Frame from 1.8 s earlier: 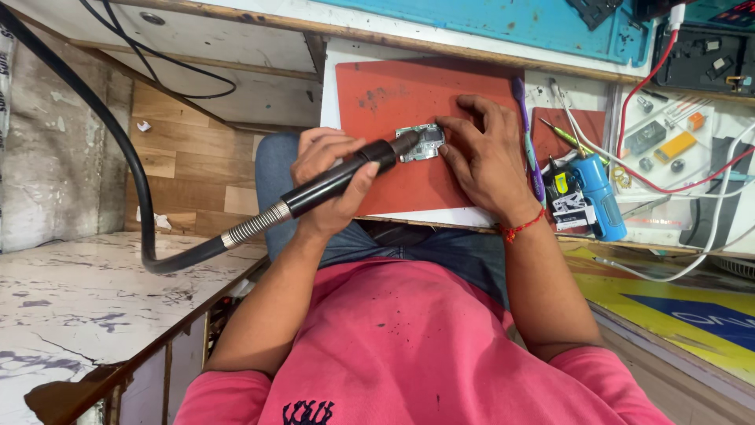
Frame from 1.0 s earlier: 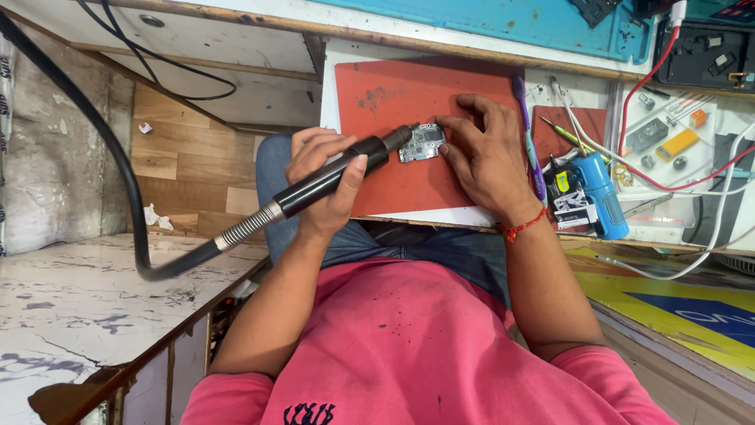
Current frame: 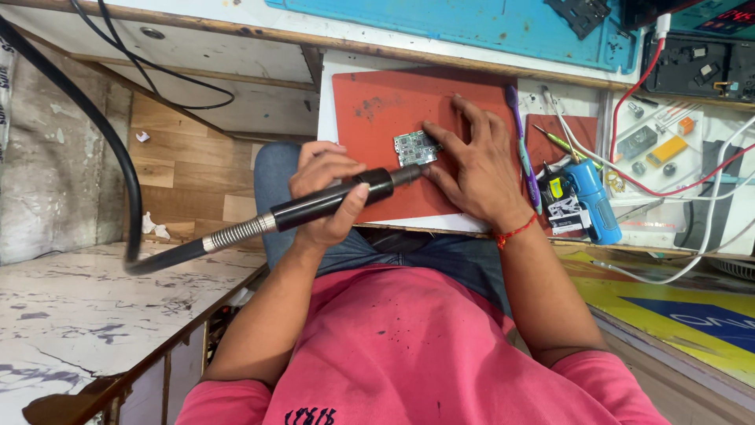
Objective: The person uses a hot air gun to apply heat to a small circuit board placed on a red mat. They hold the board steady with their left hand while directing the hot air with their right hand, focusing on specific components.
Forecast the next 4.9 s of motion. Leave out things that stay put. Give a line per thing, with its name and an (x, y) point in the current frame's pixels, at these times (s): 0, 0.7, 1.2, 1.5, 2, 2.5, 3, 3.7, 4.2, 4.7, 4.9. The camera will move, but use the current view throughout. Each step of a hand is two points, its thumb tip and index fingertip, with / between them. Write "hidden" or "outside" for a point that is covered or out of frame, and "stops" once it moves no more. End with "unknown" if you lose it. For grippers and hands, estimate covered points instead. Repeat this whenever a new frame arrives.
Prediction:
black hot air gun: (330, 201) (337, 196) (340, 188) (329, 183) (335, 191) (338, 195) (328, 182) (328, 188) (328, 191) (337, 191) (329, 182)
left hand: (362, 180)/(354, 166) (372, 177)/(359, 159) (378, 175)/(363, 152) (372, 175)/(358, 156) (374, 182)/(365, 166) (372, 180)/(360, 162) (372, 175)/(358, 156) (363, 174)/(352, 157) (362, 174)/(352, 160) (376, 179)/(361, 158) (373, 175)/(359, 154)
right hand: (428, 172)/(428, 127) (445, 166)/(436, 130) (444, 159)/(440, 129) (441, 157)/(437, 129) (442, 157)/(438, 129) (441, 159)/(438, 130) (436, 163)/(434, 133) (437, 161)/(434, 122) (429, 160)/(436, 120) (447, 153)/(444, 120) (448, 151)/(442, 123)

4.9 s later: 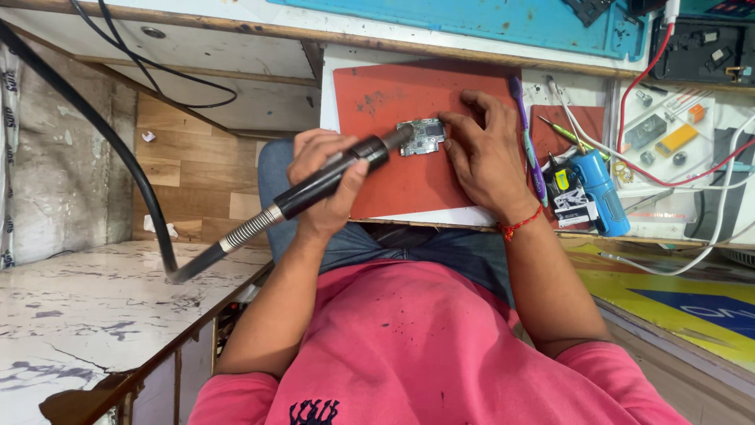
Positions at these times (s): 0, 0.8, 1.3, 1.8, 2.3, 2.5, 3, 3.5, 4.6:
black hot air gun: (330, 178) (340, 187) (346, 177) (336, 184) (335, 181) (336, 186) (339, 183) (331, 177) (337, 192)

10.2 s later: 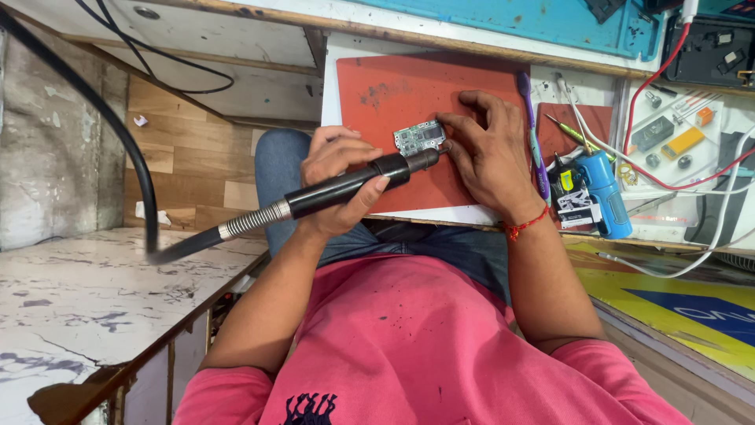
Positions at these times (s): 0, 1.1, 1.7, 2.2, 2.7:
black hot air gun: (346, 188) (329, 173) (344, 181) (332, 179) (345, 185)
left hand: (384, 173)/(373, 151) (370, 161)/(357, 142) (385, 170)/(371, 146) (371, 161)/(358, 145) (384, 177)/(374, 157)

